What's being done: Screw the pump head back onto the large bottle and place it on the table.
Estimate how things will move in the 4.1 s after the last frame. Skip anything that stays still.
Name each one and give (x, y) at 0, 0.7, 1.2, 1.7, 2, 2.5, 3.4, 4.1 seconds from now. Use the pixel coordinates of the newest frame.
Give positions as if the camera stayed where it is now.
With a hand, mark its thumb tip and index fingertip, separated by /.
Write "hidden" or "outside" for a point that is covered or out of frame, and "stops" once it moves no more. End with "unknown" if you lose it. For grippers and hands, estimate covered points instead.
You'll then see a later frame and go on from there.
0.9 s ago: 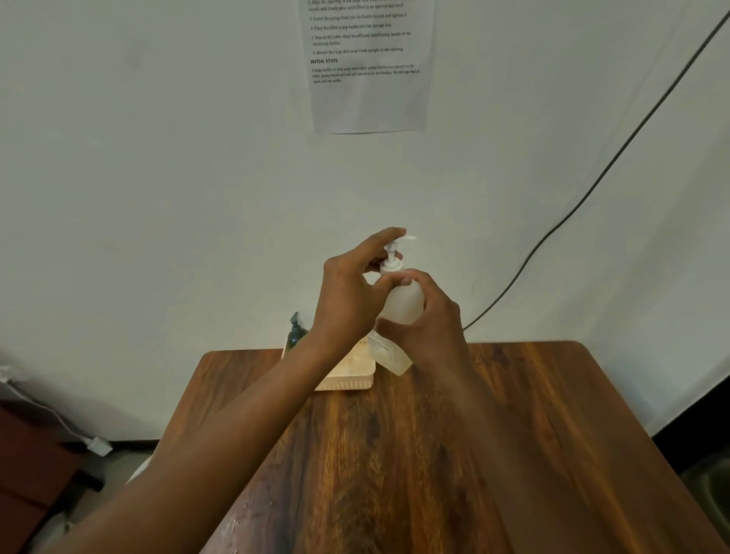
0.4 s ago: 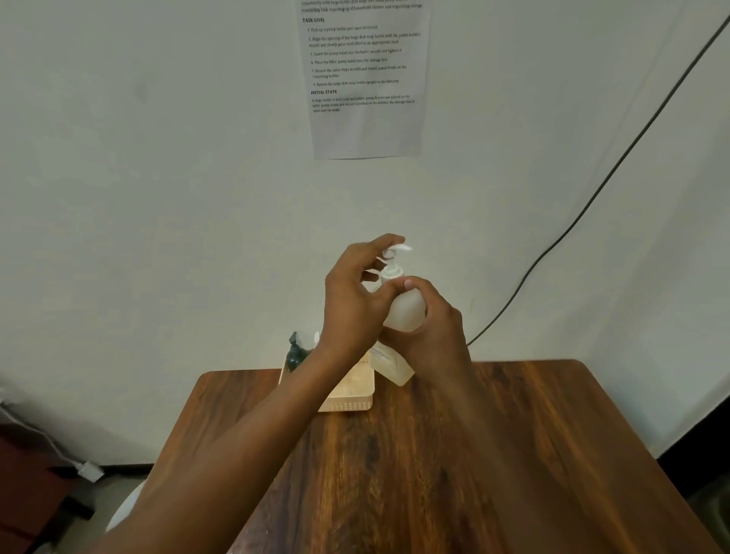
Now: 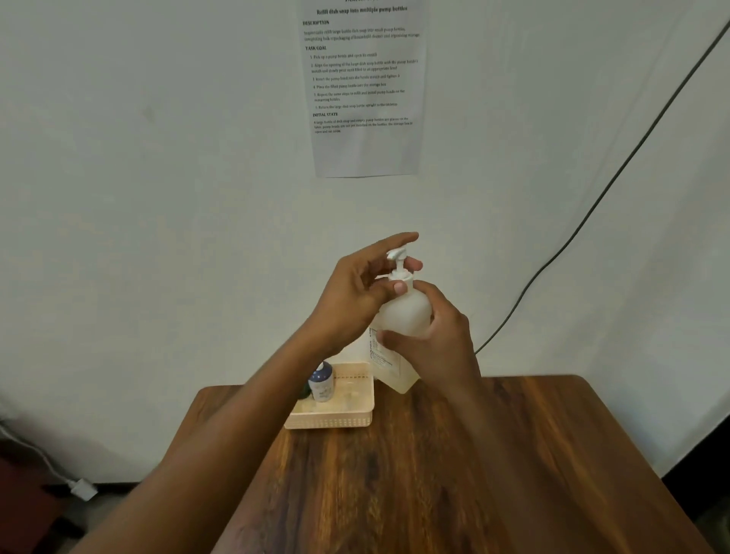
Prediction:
large translucent soap bottle: (399, 337) (407, 328) (413, 331) (412, 333) (415, 338) (430, 342) (432, 355) (426, 368)
white pump head: (399, 263) (402, 246) (416, 245) (415, 244) (410, 254) (436, 273) (441, 329) (430, 350)
left hand: (403, 282)/(410, 239) (419, 263)/(388, 212) (427, 265)/(401, 201) (423, 268)/(412, 214) (425, 271)/(411, 269) (410, 279)/(406, 260) (406, 345)/(385, 318) (401, 366)/(383, 342)
right hand: (375, 325)/(406, 283) (385, 322)/(409, 273) (392, 321)/(416, 275) (390, 321)/(417, 275) (388, 324)/(415, 277) (401, 329)/(442, 294) (413, 352)/(446, 338) (406, 366)/(438, 356)

